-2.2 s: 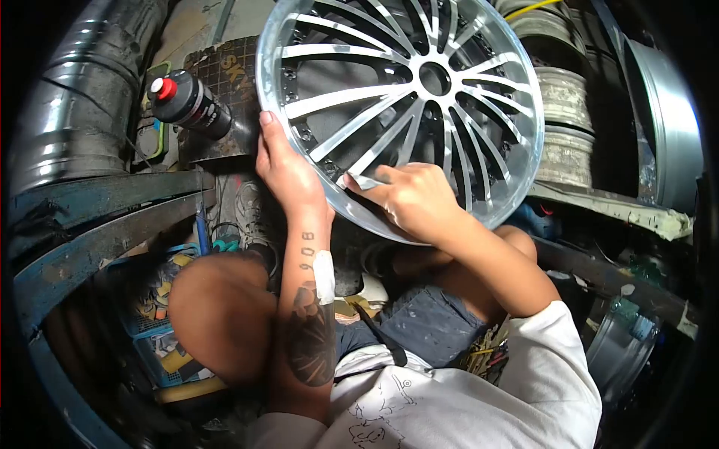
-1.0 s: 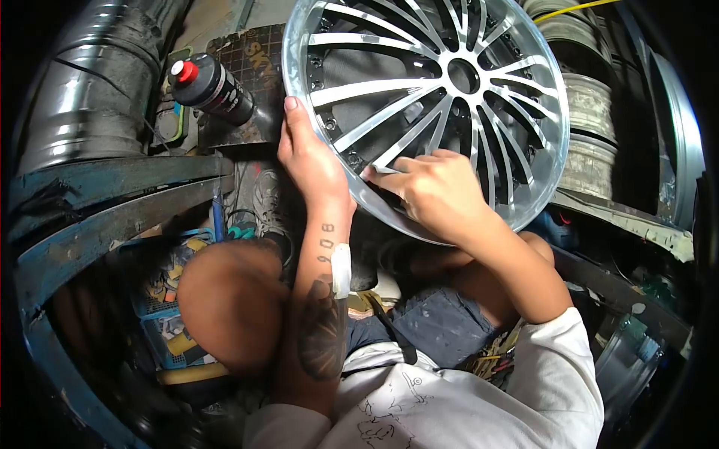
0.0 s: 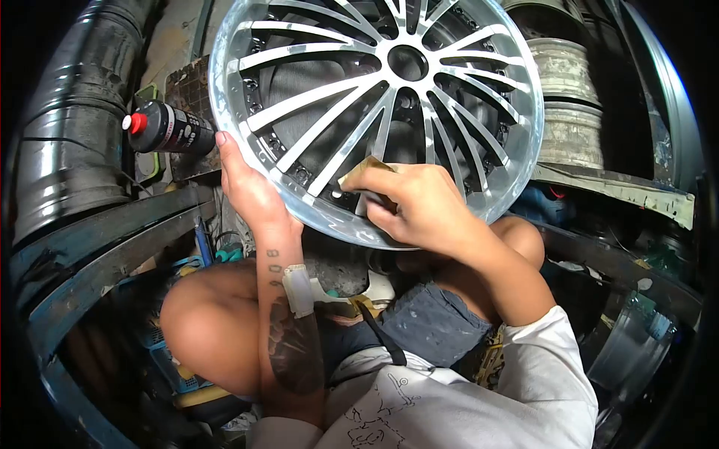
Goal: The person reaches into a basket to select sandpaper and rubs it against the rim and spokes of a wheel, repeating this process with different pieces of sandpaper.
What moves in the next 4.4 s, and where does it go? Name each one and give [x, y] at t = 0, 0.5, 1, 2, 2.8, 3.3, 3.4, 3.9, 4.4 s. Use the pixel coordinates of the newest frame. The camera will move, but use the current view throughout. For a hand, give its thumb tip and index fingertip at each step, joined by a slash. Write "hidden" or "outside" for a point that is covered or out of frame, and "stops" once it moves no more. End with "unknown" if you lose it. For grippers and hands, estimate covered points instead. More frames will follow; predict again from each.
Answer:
folded grey and yellow sandpaper: [366, 171] [393, 171] [332, 172] [331, 172] [333, 171] [401, 129] [385, 158] [405, 177] [314, 192]
left hand: [217, 137]/[247, 113] [218, 137]/[247, 113] [216, 135]/[245, 115] [218, 136]/[249, 116] [218, 135]/[244, 120] [216, 134]/[243, 112] [216, 135]/[246, 110] [217, 134]/[243, 113] [219, 138]/[254, 129]
right hand: [372, 207]/[356, 185] [381, 187]/[372, 181] [350, 189]/[334, 178] [360, 194]/[334, 174] [362, 189]/[333, 174] [401, 159]/[402, 142] [387, 186]/[387, 173] [380, 192]/[377, 201] [349, 205]/[328, 197]

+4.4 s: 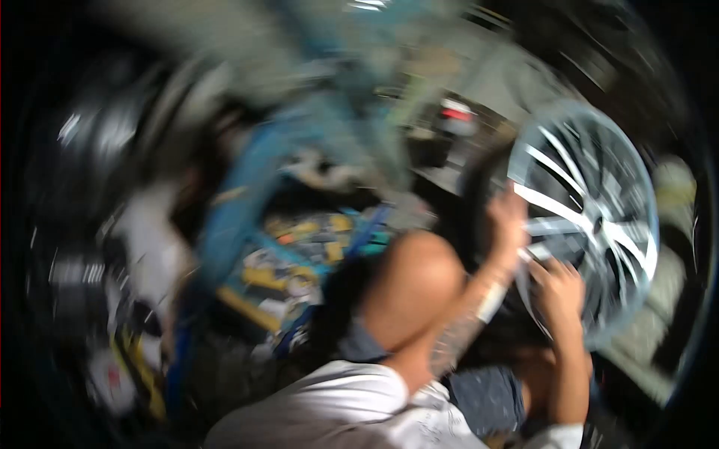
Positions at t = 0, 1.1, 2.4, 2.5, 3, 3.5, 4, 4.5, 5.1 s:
folded grey and yellow sandpaper: [528, 257] [462, 348] [417, 342] [418, 339] [420, 323] [412, 313] [408, 306] [412, 311] [415, 303]
small grey sandpaper scrap: hidden hidden hidden hidden hidden hidden [304, 221] [291, 237] hidden
left hand: [511, 184]/[520, 196] [454, 369]/[468, 326] [317, 250]/[318, 243] [322, 252]/[322, 243] [308, 230]/[311, 222] [321, 235]/[315, 219] [296, 233]/[295, 228] [285, 241]/[286, 235] [302, 206]/[298, 196]
right hand: [538, 278]/[533, 266] [459, 349]/[457, 338] [421, 339]/[431, 345] [421, 338]/[431, 344] [410, 333]/[418, 335] [412, 321]/[418, 318] [409, 314]/[418, 317] [412, 321]/[418, 319] [413, 317]/[418, 309]

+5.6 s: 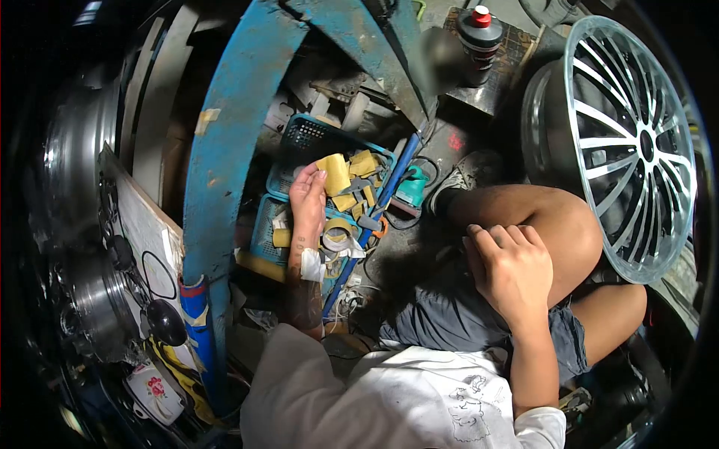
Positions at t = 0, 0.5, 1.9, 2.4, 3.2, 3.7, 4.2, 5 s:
yellow-backed sandpaper square: [334, 174] [324, 187] [423, 214] [512, 345] [648, 302] [607, 186] [591, 178] [596, 182]
left hand: [321, 171]/[321, 162] [311, 178]/[313, 175] [420, 217]/[422, 187] [498, 370]/[514, 336] [655, 282]/[672, 238] [575, 68]/[560, 40] [573, 78]/[564, 46] [572, 78]/[561, 46]
right hand: [475, 242]/[479, 235] [477, 247]/[483, 241] [431, 270]/[439, 242] [506, 356]/[513, 343] [634, 319]/[633, 309] [606, 206]/[604, 186] [598, 203]/[590, 185] [603, 206]/[593, 185]

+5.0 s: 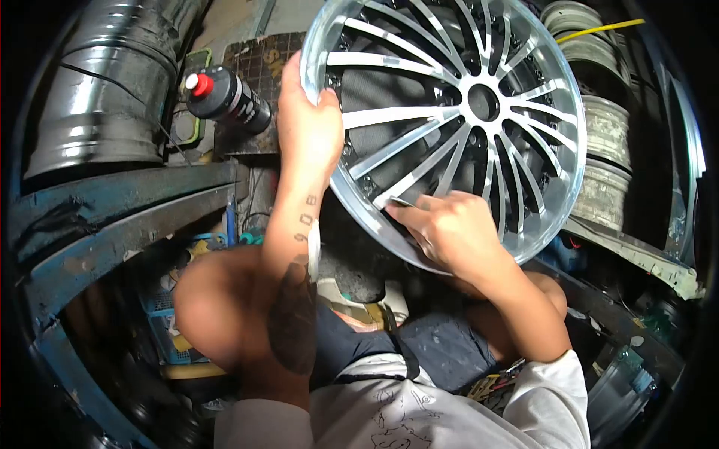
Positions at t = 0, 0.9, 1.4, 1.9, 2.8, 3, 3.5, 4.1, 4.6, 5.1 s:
yellow-backed sandpaper square: [399, 203] [376, 167] [377, 160] [380, 155] [508, 158] [476, 170] [422, 172] [380, 160] [384, 163] [393, 169]
left hand: [325, 89]/[304, 53] [325, 89]/[302, 52] [324, 90]/[303, 55] [327, 91]/[306, 56] [318, 73]/[313, 58] [327, 85]/[314, 64] [338, 90]/[315, 61] [335, 91]/[313, 61] [313, 71]/[317, 58] [305, 68]/[316, 57]
right hand: [418, 227]/[395, 208] [390, 198]/[370, 179] [389, 190]/[368, 172] [397, 190]/[373, 163] [475, 171]/[487, 139] [462, 200]/[467, 174] [411, 192]/[427, 182] [393, 190]/[377, 159] [399, 195]/[384, 162] [406, 201]/[387, 167]

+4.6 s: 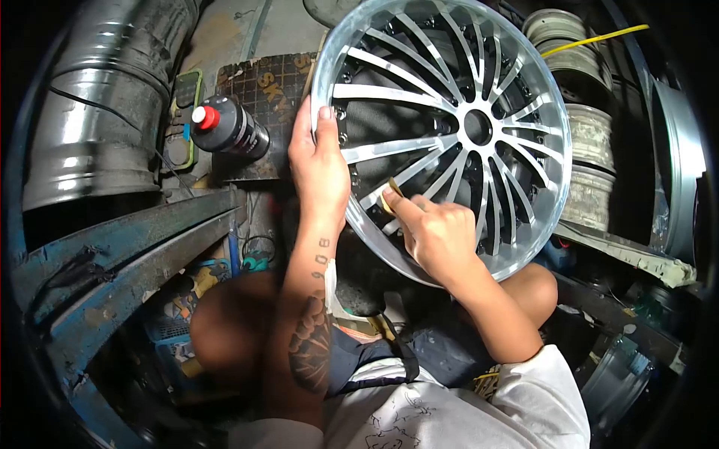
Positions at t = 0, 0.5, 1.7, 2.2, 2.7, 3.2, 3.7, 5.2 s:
yellow-backed sandpaper square: [391, 193] [401, 200] [390, 207] [559, 213] [553, 200] [511, 206] [403, 215] [434, 229]
left hand: [324, 107]/[324, 91] [317, 105]/[323, 90] [317, 107]/[330, 93] [294, 72]/[298, 72] [303, 53]/[331, 61] [318, 84]/[332, 88] [327, 80]/[331, 91] [301, 69]/[289, 58]
right hand: [406, 222]/[391, 192] [414, 228]/[395, 198] [410, 226]/[390, 204] [554, 218]/[546, 225] [554, 199]/[544, 200] [502, 207]/[513, 206] [408, 241]/[395, 220] [436, 249]/[435, 233]

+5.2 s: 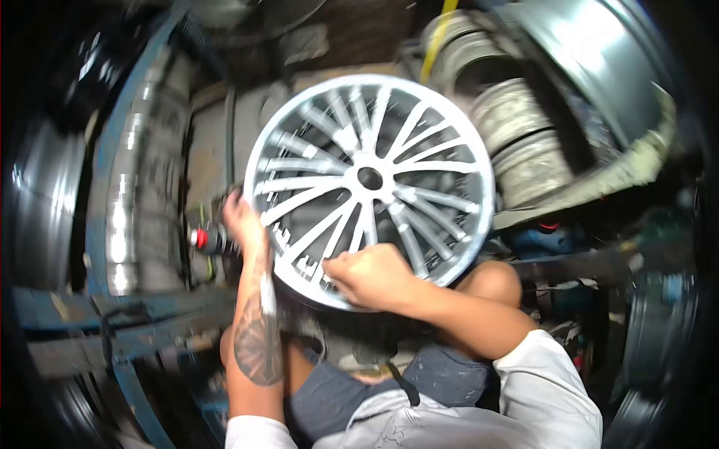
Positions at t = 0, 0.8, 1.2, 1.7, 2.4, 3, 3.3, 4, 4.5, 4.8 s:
silver multi-spoke alloy wheel: [370, 186] [391, 194] [391, 194] [391, 194] [391, 194] [369, 185] [369, 186] [367, 191] stops
yellow-backed sandpaper square: [328, 266] [409, 299] hidden hidden hidden [362, 256] [357, 256] [317, 268] [320, 274] [314, 266]
left hand: [240, 196]/[234, 190] [430, 372]/[422, 369] [431, 369]/[423, 366] [425, 362]/[416, 358] [381, 359]/[371, 353] [270, 222]/[240, 209] [257, 215]/[258, 212] [257, 218]/[255, 216] stops
right hand: [335, 279]/[332, 269] [412, 318]/[407, 304] [391, 343]/[384, 330] [395, 348]/[390, 332] [371, 343]/[362, 327] [350, 271]/[351, 248] [353, 270]/[358, 264] [336, 280]/[319, 270] [340, 281]/[315, 274] [338, 278]/[313, 271]

